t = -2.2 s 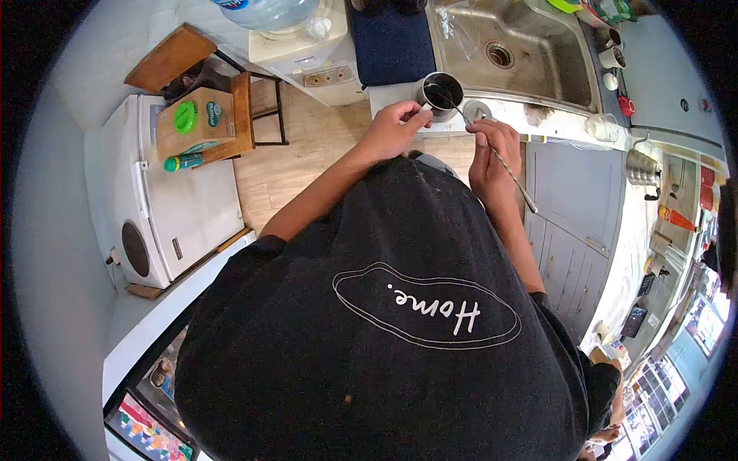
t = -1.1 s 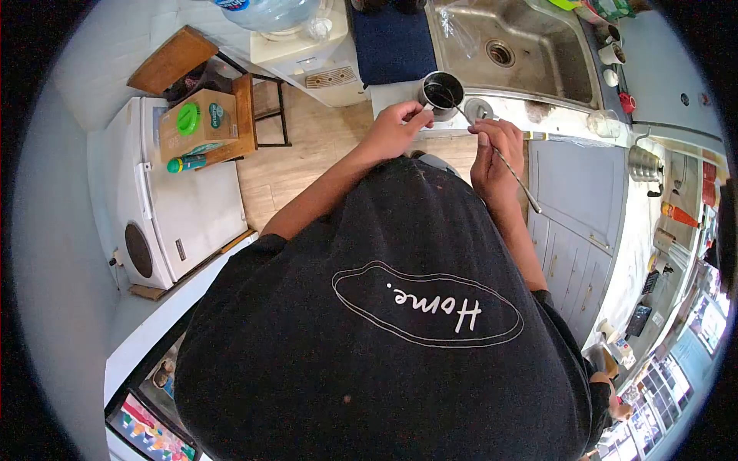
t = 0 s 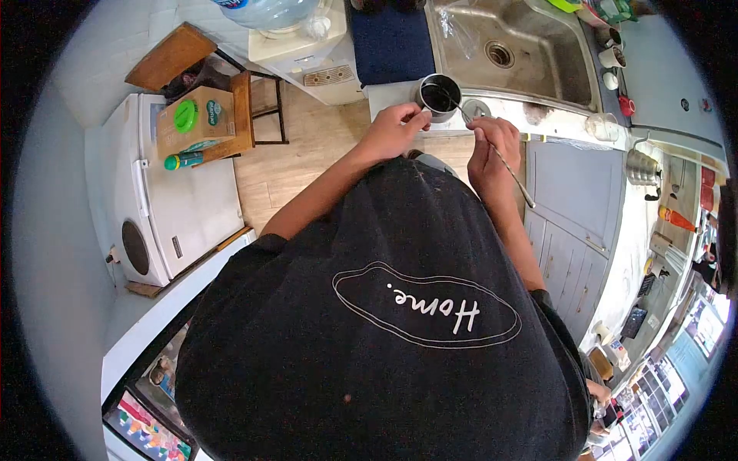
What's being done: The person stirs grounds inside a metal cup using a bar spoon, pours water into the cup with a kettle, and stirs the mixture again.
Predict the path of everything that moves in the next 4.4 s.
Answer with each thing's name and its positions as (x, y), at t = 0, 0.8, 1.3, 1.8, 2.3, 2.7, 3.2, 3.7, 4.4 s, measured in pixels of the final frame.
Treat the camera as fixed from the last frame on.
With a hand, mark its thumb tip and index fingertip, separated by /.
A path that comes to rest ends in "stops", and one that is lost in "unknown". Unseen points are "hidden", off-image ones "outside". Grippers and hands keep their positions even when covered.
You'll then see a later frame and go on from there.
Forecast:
long twisted metal bar spoon: (485, 137) (488, 135) (491, 139) (491, 145) (489, 153) (525, 158) (558, 152) (545, 140) (542, 131)
left hand: (429, 116)/(424, 127) (430, 116)/(425, 126) (431, 117)/(425, 126) (428, 117)/(422, 127) (427, 119)/(423, 129) (427, 117)/(423, 127) (423, 114)/(421, 114) (416, 129)/(400, 114) (426, 144)/(410, 133)
right hand: (474, 127)/(475, 126) (480, 125)/(476, 121) (482, 129)/(476, 126) (485, 132)/(477, 129) (482, 137)/(473, 137) (516, 139)/(503, 136) (569, 152)/(554, 146) (552, 139)/(539, 136) (553, 128)/(539, 129)

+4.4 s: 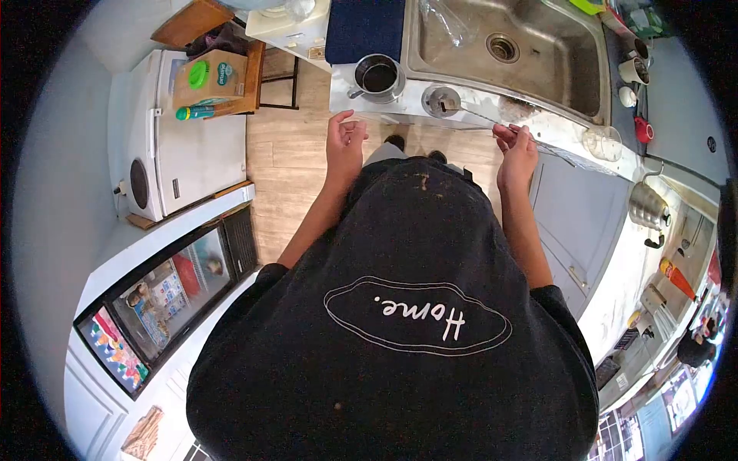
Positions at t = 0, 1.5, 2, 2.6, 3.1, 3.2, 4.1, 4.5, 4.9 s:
long twisted metal bar spoon: (513, 129) (451, 87) (445, 83) (444, 85) (458, 80) (454, 78) (523, 103) (593, 117) (636, 151)
left hand: (363, 124)/(352, 112) (361, 96)/(367, 98) (360, 95)/(369, 102) (361, 95)/(364, 105) (361, 96)/(367, 106) (361, 95)/(367, 106) (356, 99)/(351, 86) (339, 119)/(326, 104) (443, 142)/(428, 122)
right hand: (526, 127)/(511, 126) (468, 79)/(451, 82) (448, 75)/(438, 80) (446, 77)/(437, 83) (468, 69)/(454, 78) (457, 64)/(448, 76) (549, 106)/(526, 100) (618, 130)/(599, 118) (652, 158)/(637, 148)

